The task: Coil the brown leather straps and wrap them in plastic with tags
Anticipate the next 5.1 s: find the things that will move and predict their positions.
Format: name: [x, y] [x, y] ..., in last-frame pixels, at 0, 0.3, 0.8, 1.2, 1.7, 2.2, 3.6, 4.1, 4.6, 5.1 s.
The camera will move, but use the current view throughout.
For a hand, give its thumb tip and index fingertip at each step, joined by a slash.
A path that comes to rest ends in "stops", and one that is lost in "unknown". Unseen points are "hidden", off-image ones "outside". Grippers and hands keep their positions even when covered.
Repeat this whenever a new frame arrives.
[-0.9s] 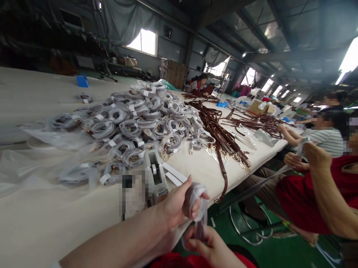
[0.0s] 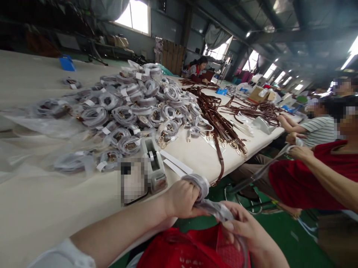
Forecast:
coiled strap in plastic sleeve: [199, 192] [204, 213] [199, 208] [206, 221] [201, 195] [204, 238] [196, 249] [194, 242] [192, 235] [195, 250]
white paper strip: [176, 169] [176, 169] [176, 169] [176, 169] [176, 169] [176, 169] [176, 169] [170, 164] [208, 210] [214, 241]
left hand: [212, 215]/[200, 199] [215, 213]/[200, 228] [198, 179]/[208, 209] [215, 228]/[214, 200] [203, 184]/[200, 180] [214, 229]/[217, 209] [214, 231]/[211, 238] [213, 222]/[210, 226] [204, 210]/[202, 221] [209, 222]/[206, 236]
right hand: [223, 225]/[216, 221] [220, 208]/[213, 208] [215, 201]/[199, 202] [205, 209]/[204, 209] [207, 209]/[202, 211] [210, 234]/[208, 229] [215, 206]/[207, 203] [180, 176]/[180, 176] [223, 226]/[240, 244] [232, 265]/outside

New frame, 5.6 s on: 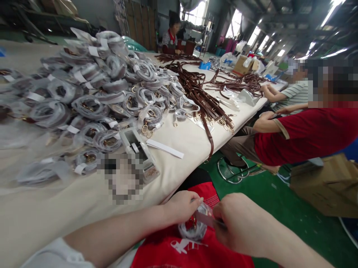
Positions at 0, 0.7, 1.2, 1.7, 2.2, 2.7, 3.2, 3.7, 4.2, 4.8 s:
coiled strap in plastic sleeve: [194, 222] [193, 225] [195, 233] [193, 229] [176, 222] [175, 217] [179, 220] [179, 223] [178, 216] [175, 207]
white paper strip: [207, 220] [202, 209] [211, 211] [203, 202] [183, 195] [180, 193] [181, 198] [180, 202] [180, 203] [174, 194]
left hand: [203, 199]/[199, 210] [201, 201]/[199, 214] [209, 215]/[201, 223] [201, 205]/[196, 217] [184, 200]/[179, 213] [180, 201]/[179, 194] [182, 208]/[183, 193] [183, 206]/[187, 205] [183, 191]/[188, 190] [177, 184]/[183, 181]
right hand: [219, 223]/[229, 235] [204, 214]/[208, 218] [211, 198]/[211, 209] [199, 199]/[203, 208] [190, 187]/[188, 202] [181, 194]/[183, 202] [180, 203]/[184, 206] [187, 201]/[188, 206] [190, 206]/[181, 194] [188, 198]/[175, 191]

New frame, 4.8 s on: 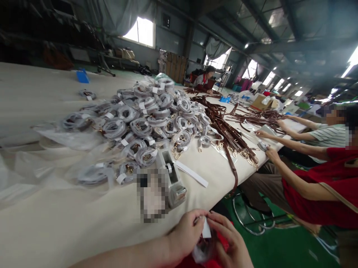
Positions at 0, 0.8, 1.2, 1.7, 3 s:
coiled strap in plastic sleeve: [204, 244] [214, 246] [207, 227] [197, 217] [202, 226]
white paper strip: [206, 228] [214, 246] [205, 220] [204, 213] hidden
left hand: [206, 217]/[210, 214] [211, 247]/[216, 247] [205, 213]/[209, 207] [203, 206]/[203, 198] [211, 219]/[214, 206]
right hand: [219, 238]/[206, 224] [184, 202]/[187, 209] [212, 203]/[211, 209] [207, 219]/[203, 229] [214, 224]/[206, 225]

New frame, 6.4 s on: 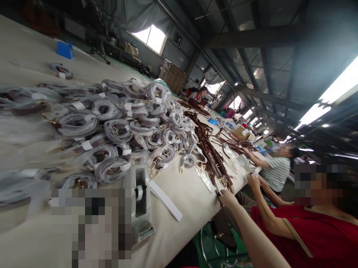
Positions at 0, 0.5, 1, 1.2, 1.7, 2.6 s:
long translucent plastic sleeve: [205, 179] [203, 178] [204, 184] [205, 188] [188, 235] [184, 233]
right hand: [218, 190]/[220, 188] [209, 190]/[211, 189] [207, 196]/[209, 196] [209, 202]/[212, 201] outside unknown

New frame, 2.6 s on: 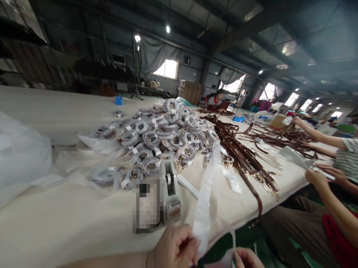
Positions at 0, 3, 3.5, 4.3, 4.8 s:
long translucent plastic sleeve: [204, 205] [212, 247] [232, 255] [220, 259] [216, 263]
left hand: [200, 237]/[193, 255] outside [223, 244]/[227, 249] [225, 251]/[221, 255] [227, 259]/[216, 258]

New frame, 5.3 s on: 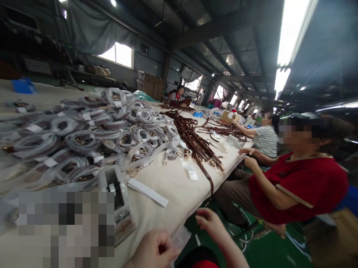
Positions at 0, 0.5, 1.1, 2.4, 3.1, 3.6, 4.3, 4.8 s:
long translucent plastic sleeve: [179, 240] [178, 256] outside hidden [187, 260] outside outside outside
brown leather strap with gold clasp: [208, 177] [204, 198] [187, 212] [187, 212] [184, 212] [203, 215] [240, 230] [235, 230]
right hand: [192, 233]/[195, 223] [200, 219]/[204, 224] outside [165, 256]/[168, 256] [179, 235]/[176, 238] [192, 239]/[187, 241] [249, 215]/[238, 217] [245, 215]/[234, 218]

